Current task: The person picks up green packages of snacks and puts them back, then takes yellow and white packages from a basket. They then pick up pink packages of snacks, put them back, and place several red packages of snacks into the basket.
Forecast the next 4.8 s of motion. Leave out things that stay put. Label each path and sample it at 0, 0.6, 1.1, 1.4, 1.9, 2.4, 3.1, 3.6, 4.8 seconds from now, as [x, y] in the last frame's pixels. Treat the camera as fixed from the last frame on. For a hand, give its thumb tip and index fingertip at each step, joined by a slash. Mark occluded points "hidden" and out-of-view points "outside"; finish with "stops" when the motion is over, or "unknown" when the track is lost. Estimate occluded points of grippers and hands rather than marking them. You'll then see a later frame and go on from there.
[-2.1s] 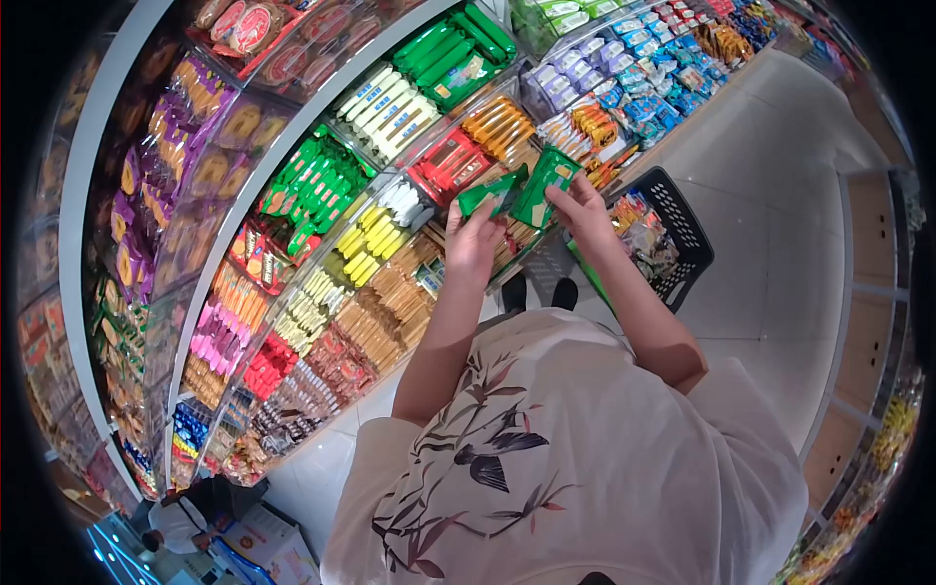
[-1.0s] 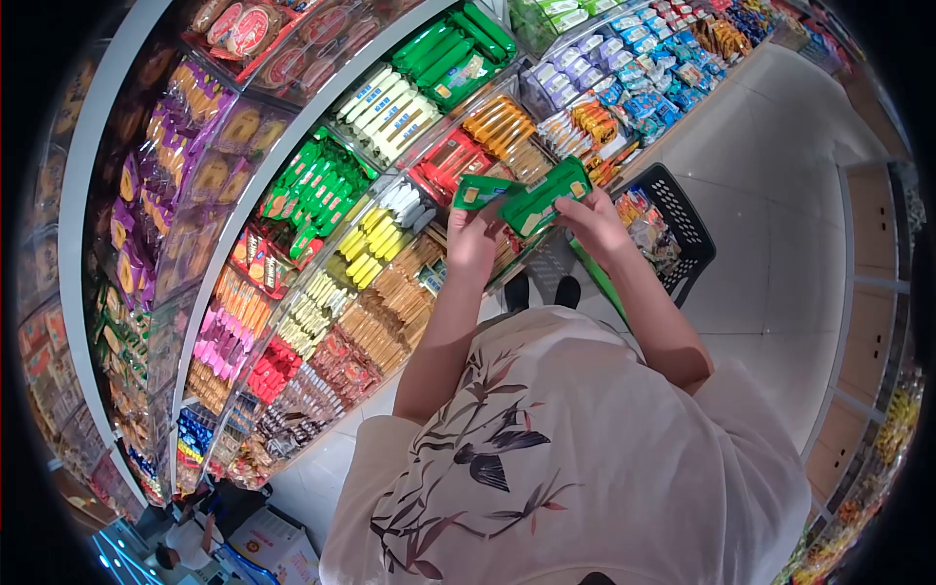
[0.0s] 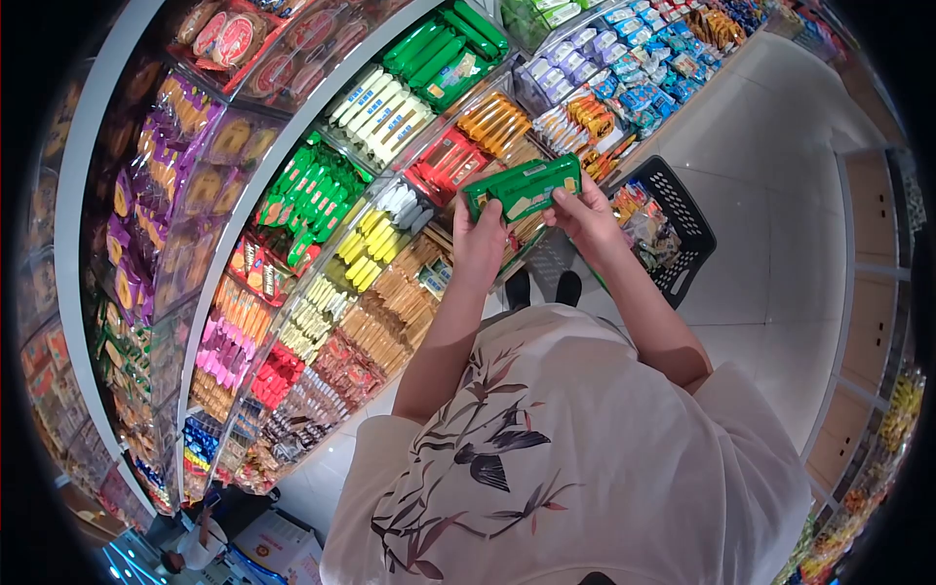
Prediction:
green cracker packet: [480, 195] [498, 187] [507, 186] [509, 191] [510, 191] [513, 190] [521, 200] [527, 199] [520, 197]
green cracker packet: [532, 187] [542, 211] [532, 213] [531, 215] [530, 210] [527, 209] [531, 223] [534, 221] [523, 218]
left hand: [493, 201]/[483, 174] [491, 203]/[482, 180] [487, 203]/[489, 184] [507, 210]/[499, 185] [512, 208]/[504, 185] [511, 207]/[503, 185] [514, 214]/[508, 194] [509, 207]/[507, 191] [499, 200]/[503, 190]
right hand: [558, 193]/[552, 174] [579, 193]/[567, 186] [551, 217]/[546, 185] [547, 215]/[541, 191] [548, 204]/[547, 175] [548, 201]/[552, 163] [543, 222]/[550, 173] [544, 229]/[551, 185] [533, 229]/[539, 189]

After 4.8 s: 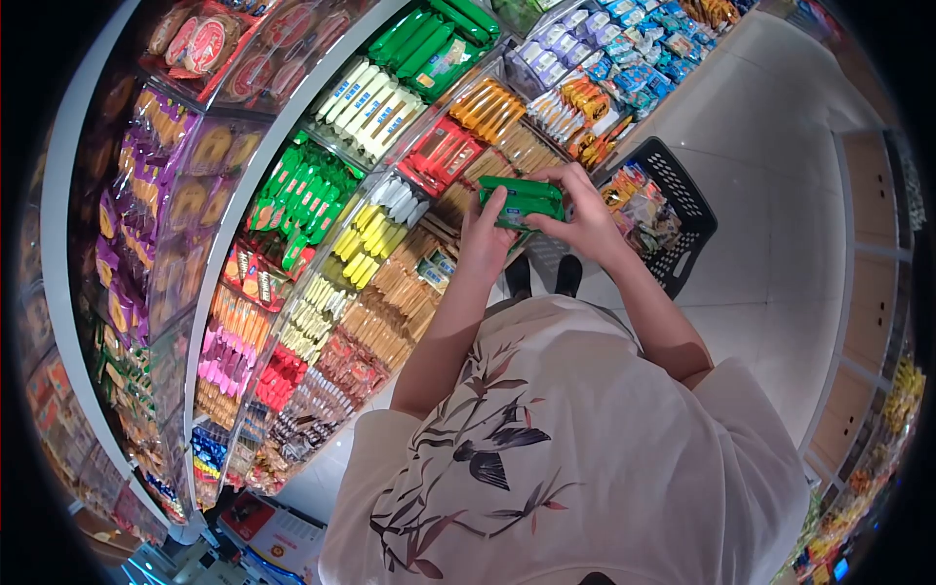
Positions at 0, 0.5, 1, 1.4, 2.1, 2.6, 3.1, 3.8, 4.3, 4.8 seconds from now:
green cracker packet: [519, 187] [525, 183] [528, 185] [532, 189] [524, 176] [514, 194] [522, 208] [513, 212] stops
green cracker packet: [524, 209] [530, 207] [531, 209] [535, 211] [523, 198] [508, 212] [515, 230] [505, 232] stops
left hand: [498, 191]/[501, 181] [505, 188]/[509, 175] [505, 189]/[510, 178] [510, 192]/[511, 182] [489, 176]/[513, 169] [497, 184]/[519, 178] [509, 201]/[522, 193] stops
right hand: [535, 221]/[539, 179] [539, 217]/[546, 177] [543, 219]/[547, 178] [546, 221]/[551, 183] [535, 211]/[544, 165] [525, 236]/[530, 186] [533, 228]/[534, 196] [543, 256]/[535, 216] [542, 246]/[533, 214] [543, 246]/[534, 215]

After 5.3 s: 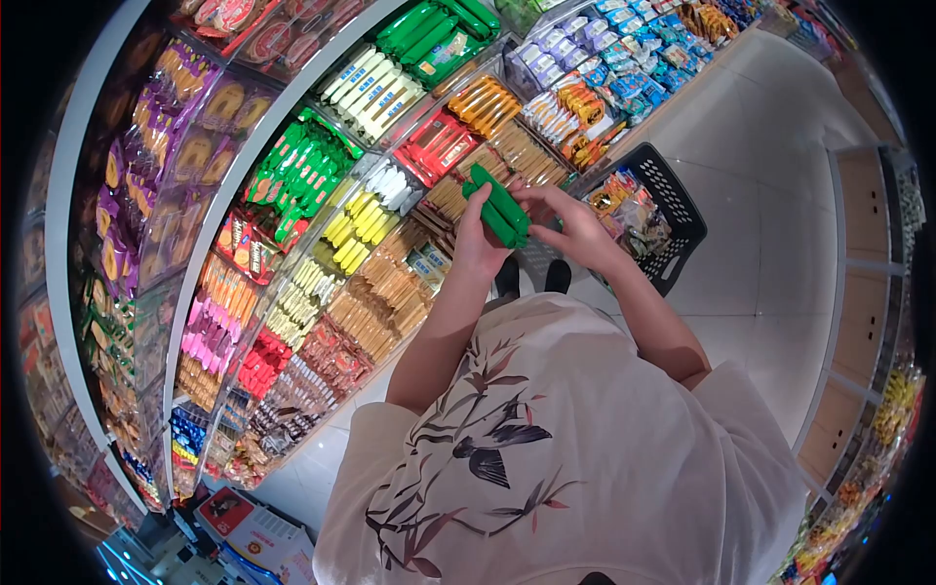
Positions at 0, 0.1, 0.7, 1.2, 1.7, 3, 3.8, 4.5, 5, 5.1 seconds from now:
green cracker packet: [502, 197] [502, 199] [486, 198] [475, 196] [477, 190] [485, 195] [500, 195] [522, 182] [547, 139] [558, 126]
green cracker packet: [494, 216] [495, 218] [479, 217] [470, 214] [470, 208] [478, 213] [491, 216] [506, 199] [543, 143] [554, 130]
left hand: [483, 184]/[517, 183] [484, 185]/[516, 184] [468, 185]/[502, 185] [457, 183]/[491, 183] [458, 176]/[494, 177] [467, 179]/[499, 182] [481, 186]/[495, 177] [485, 193]/[494, 173] [453, 157]/[436, 126] [444, 117]/[429, 87]
right hand: [533, 232]/[520, 198] [532, 233]/[521, 197] [521, 226]/[509, 196] [512, 222]/[496, 193] [513, 213]/[502, 185] [517, 221]/[506, 189] [497, 215]/[500, 180] [507, 207]/[513, 176] [531, 165]/[545, 137] [544, 150]/[553, 125]

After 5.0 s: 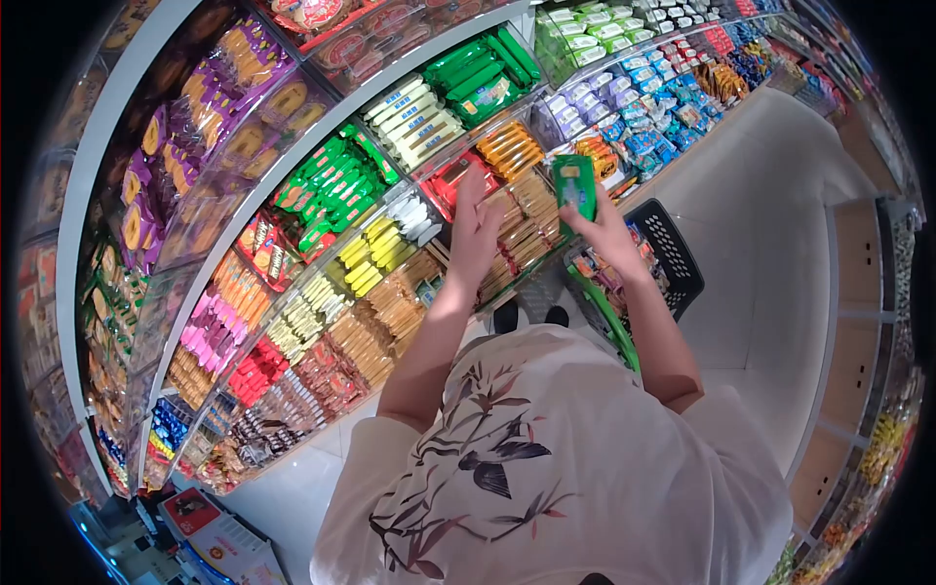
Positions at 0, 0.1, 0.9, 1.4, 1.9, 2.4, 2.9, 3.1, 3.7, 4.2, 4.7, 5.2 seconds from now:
green cracker packet: [576, 190] [588, 179] [639, 236] [589, 216] [515, 86] hidden hidden hidden hidden hidden hidden hidden
green cracker packet: [573, 193] [586, 182] [636, 237] [586, 220] [516, 102] [490, 103] [489, 102] [487, 102] [491, 103] [491, 103] hidden hidden
green cracker packet: [487, 97] [487, 97] [489, 92] [477, 79] [471, 79] [466, 82] [477, 79] [476, 79] [474, 81] [474, 81] hidden hidden
left hand: [494, 196]/[479, 164] [491, 157]/[480, 127] [494, 104]/[470, 76] [487, 97]/[471, 74] [470, 84]/[466, 71] [467, 84]/[460, 75] [461, 80]/[433, 72] [462, 84]/[435, 72] [431, 80]/[419, 76] [434, 77]/[432, 78] [631, 251]/[639, 254] [660, 288]/[657, 290]
right hand: [561, 213]/[573, 187] [575, 200]/[582, 177] [623, 242]/[631, 231] [576, 229]/[586, 218] [538, 107]/[523, 74] [510, 103]/[495, 73] [508, 103]/[511, 75] [509, 105]/[509, 77] [507, 101]/[519, 64] [598, 225]/[607, 199] [642, 324]/[663, 300] [659, 301]/[656, 295]

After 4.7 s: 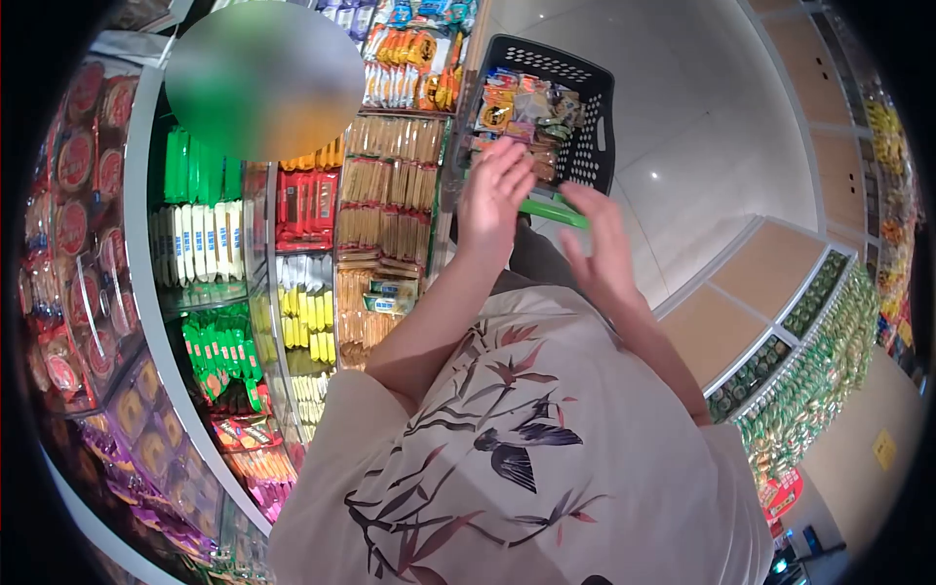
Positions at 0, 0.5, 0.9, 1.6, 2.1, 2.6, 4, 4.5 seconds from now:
yellow and white rice cracker packets: [497, 107] [497, 107] [497, 107] [497, 107] [493, 104] [540, 77] [546, 20] [533, 25]
left hand: [488, 155]/[505, 141] [557, 165]/[559, 157] [565, 152]/[558, 145] [585, 157]/[561, 166] [585, 158]/[563, 160] [573, 156]/[564, 150] [540, 43]/[530, 43] [533, 43]/[518, 44]
right hand: [563, 231]/[567, 192] [572, 158]/[564, 153] [653, 118]/[648, 115] [501, 102]/[502, 84] [498, 111]/[497, 93] [544, 81]/[541, 73] [554, 24]/[544, 32] [553, 45]/[544, 51]

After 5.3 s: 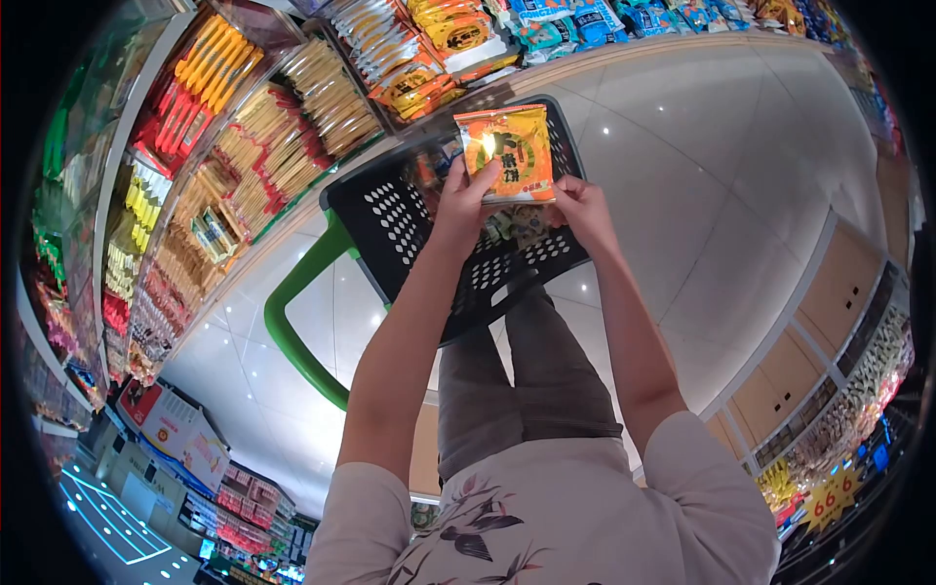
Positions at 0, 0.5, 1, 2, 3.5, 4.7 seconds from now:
yellow and white rice cracker packets: [506, 154] [505, 148] [518, 134] [456, 49] hidden hidden
pale yellow clear snack packet: hidden hidden hidden [501, 175] [501, 175] [473, 222]
left hand: [494, 163]/[493, 150] [494, 157]/[485, 143] [510, 144]/[495, 126] [441, 62]/[420, 41] [483, 214]/[480, 215] [463, 209]/[464, 203]
right hand: [548, 185]/[547, 200] [555, 183]/[550, 196] [542, 178]/[538, 187] [486, 50]/[477, 35] [530, 195]/[537, 179] [517, 204]/[520, 196]

